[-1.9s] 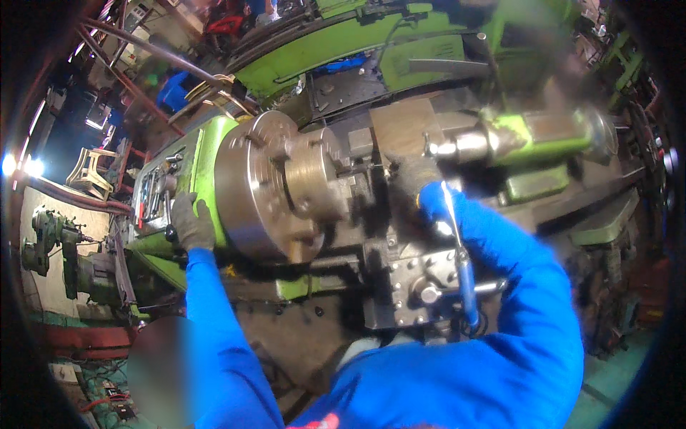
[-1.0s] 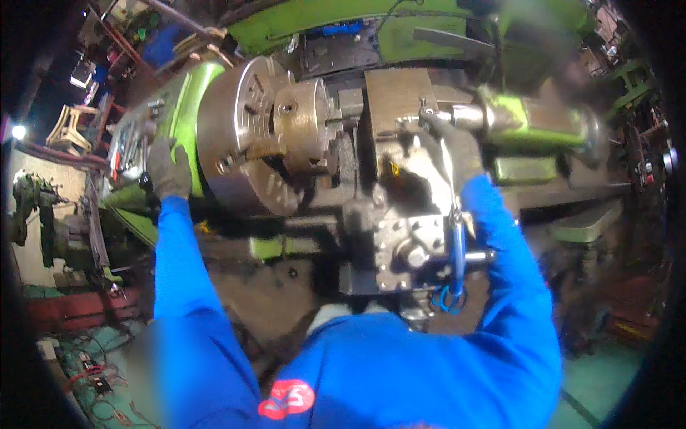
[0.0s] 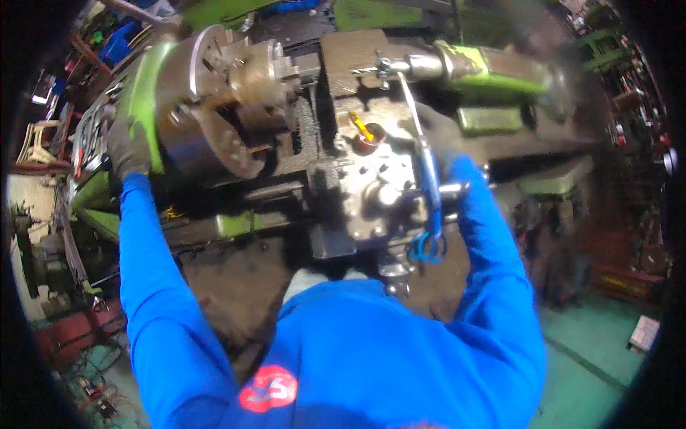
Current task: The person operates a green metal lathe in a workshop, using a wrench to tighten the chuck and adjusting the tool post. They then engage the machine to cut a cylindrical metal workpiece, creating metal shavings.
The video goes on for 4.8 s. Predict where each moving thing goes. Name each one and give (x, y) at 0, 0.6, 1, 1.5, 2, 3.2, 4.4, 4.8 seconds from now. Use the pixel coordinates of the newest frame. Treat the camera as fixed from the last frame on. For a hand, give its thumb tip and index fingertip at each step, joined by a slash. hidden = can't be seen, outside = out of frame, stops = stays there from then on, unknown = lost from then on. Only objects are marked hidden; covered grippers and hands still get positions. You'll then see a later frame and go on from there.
yellow-handled brush: (361, 127) (361, 127) (361, 127) (361, 127) (361, 127) (361, 127) (387, 126) (391, 125)
left hand: (136, 123)/(128, 120) (144, 120)/(132, 115) (245, 211)/(240, 204) (285, 234)/(283, 231) (151, 173)/(150, 165) (131, 111)/(125, 112) stops
right hand: (405, 124)/(412, 106) (511, 261)/(516, 253) (506, 293)/(503, 294) (521, 257)/(518, 251) (529, 238)/(523, 240) (393, 113)/(389, 105) (387, 127)/(388, 118) (392, 122)/(393, 120)

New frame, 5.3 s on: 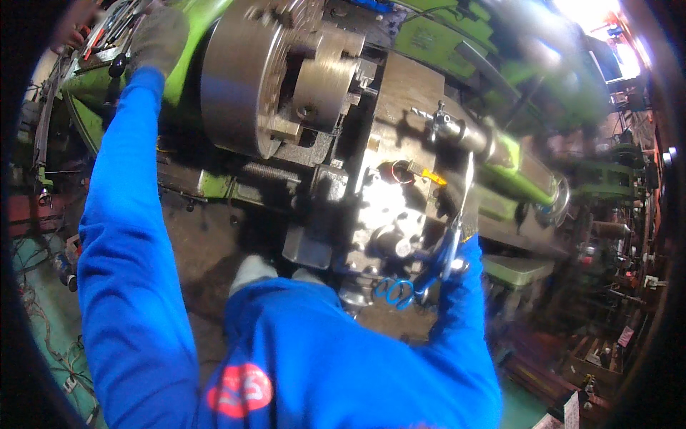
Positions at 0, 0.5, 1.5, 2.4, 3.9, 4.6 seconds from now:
yellow-handled brush: (427, 175) (418, 181) (411, 165) (410, 142) (432, 111) (436, 114)
small red oil cup: (400, 172) (400, 172) (400, 172) (400, 140) stops
right hand: (447, 183)/(443, 176) (429, 188)/(431, 176) (425, 174)/(423, 162) (419, 151)/(414, 141) (450, 129)/(451, 111) (458, 133)/(459, 117)

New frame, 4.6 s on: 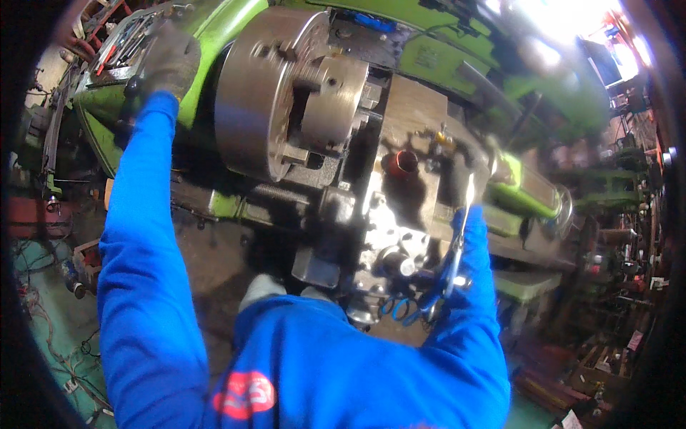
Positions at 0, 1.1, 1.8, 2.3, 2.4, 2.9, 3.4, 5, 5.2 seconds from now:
yellow-handled brush: (438, 136) (411, 161) (413, 157) (437, 137) (434, 134) (435, 129) (436, 134) (409, 159) (407, 162)
right hand: (460, 154)/(461, 138) (424, 171)/(417, 160) (429, 171)/(430, 155) (455, 151)/(458, 137) (451, 151)/(454, 136) (455, 143)/(459, 129) (460, 145)/(461, 134) (419, 177)/(420, 157) (420, 179)/(416, 161)

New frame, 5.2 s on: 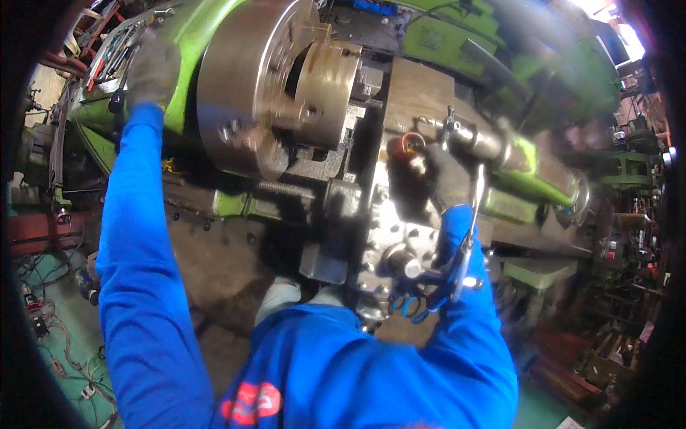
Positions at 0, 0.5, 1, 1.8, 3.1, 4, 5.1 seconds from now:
yellow-handled brush: (413, 151) (418, 191) (415, 195) (415, 195) (415, 195) (415, 195) hidden
small red oil cup: (409, 146) (407, 183) stops
left hand: (170, 43)/(164, 45) (172, 41)/(165, 46) (176, 36)/(167, 41) (316, 258)/(316, 249) (357, 231)/(352, 219) (317, 228)/(304, 229) (308, 222)/(300, 223)
right hand: (428, 168)/(423, 149) (424, 200)/(420, 186) (479, 256)/(489, 238) (480, 336)/(486, 326) (540, 260)/(540, 254) (553, 189)/(556, 180) (547, 254)/(541, 253)

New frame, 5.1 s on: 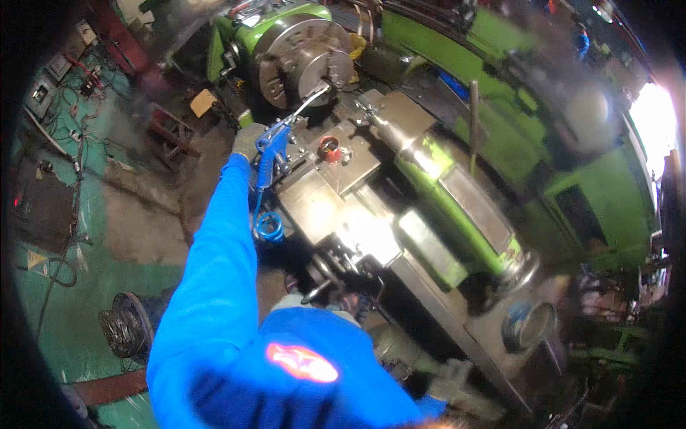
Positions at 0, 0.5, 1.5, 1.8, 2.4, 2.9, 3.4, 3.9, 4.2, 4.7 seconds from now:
left hand: (271, 134)/(268, 135) (274, 146)/(279, 128) (285, 152)/(288, 137) (281, 142)/(280, 128) (273, 152)/(276, 131) (285, 140)/(285, 131) (280, 138)/(281, 133) stops
right hand: (461, 359)/(457, 356) (495, 301)/(505, 296) (525, 265)/(535, 261) (529, 265)/(538, 265) (498, 300)/(508, 300) (534, 260)/(538, 258) (546, 263)/(540, 261) (536, 264)/(531, 269) (529, 260)/(525, 266) (534, 256)/(524, 256)

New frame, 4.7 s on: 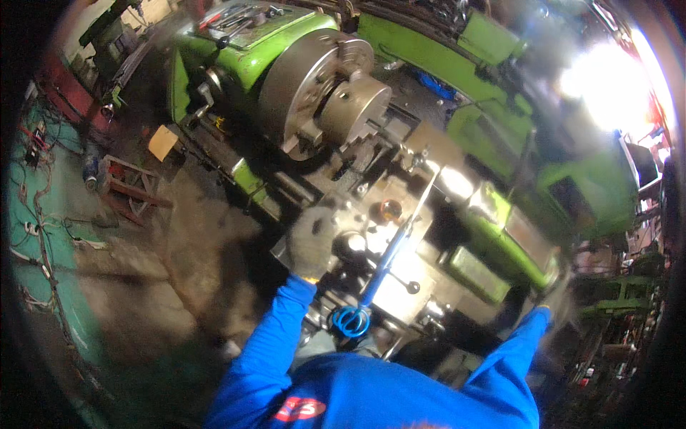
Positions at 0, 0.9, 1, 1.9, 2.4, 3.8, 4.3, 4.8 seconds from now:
metal tailstock handwheel: (555, 279) (555, 279) (556, 279) (558, 279) (557, 281) (554, 300) stops
left hand: (331, 220)/(329, 215) (331, 218)/(329, 211) (332, 218)/(329, 211) (331, 223)/(321, 205) (328, 219)/(320, 204) (256, 335)/(252, 333) (256, 329)/(255, 328) (253, 302)/(254, 301)
right hand: (569, 266)/(556, 263) (566, 263)/(557, 266) (566, 262)/(557, 264) (565, 264)/(560, 258) (564, 269)/(563, 261) (399, 241)/(405, 239) (399, 242)/(404, 238) (426, 258)/(422, 265)

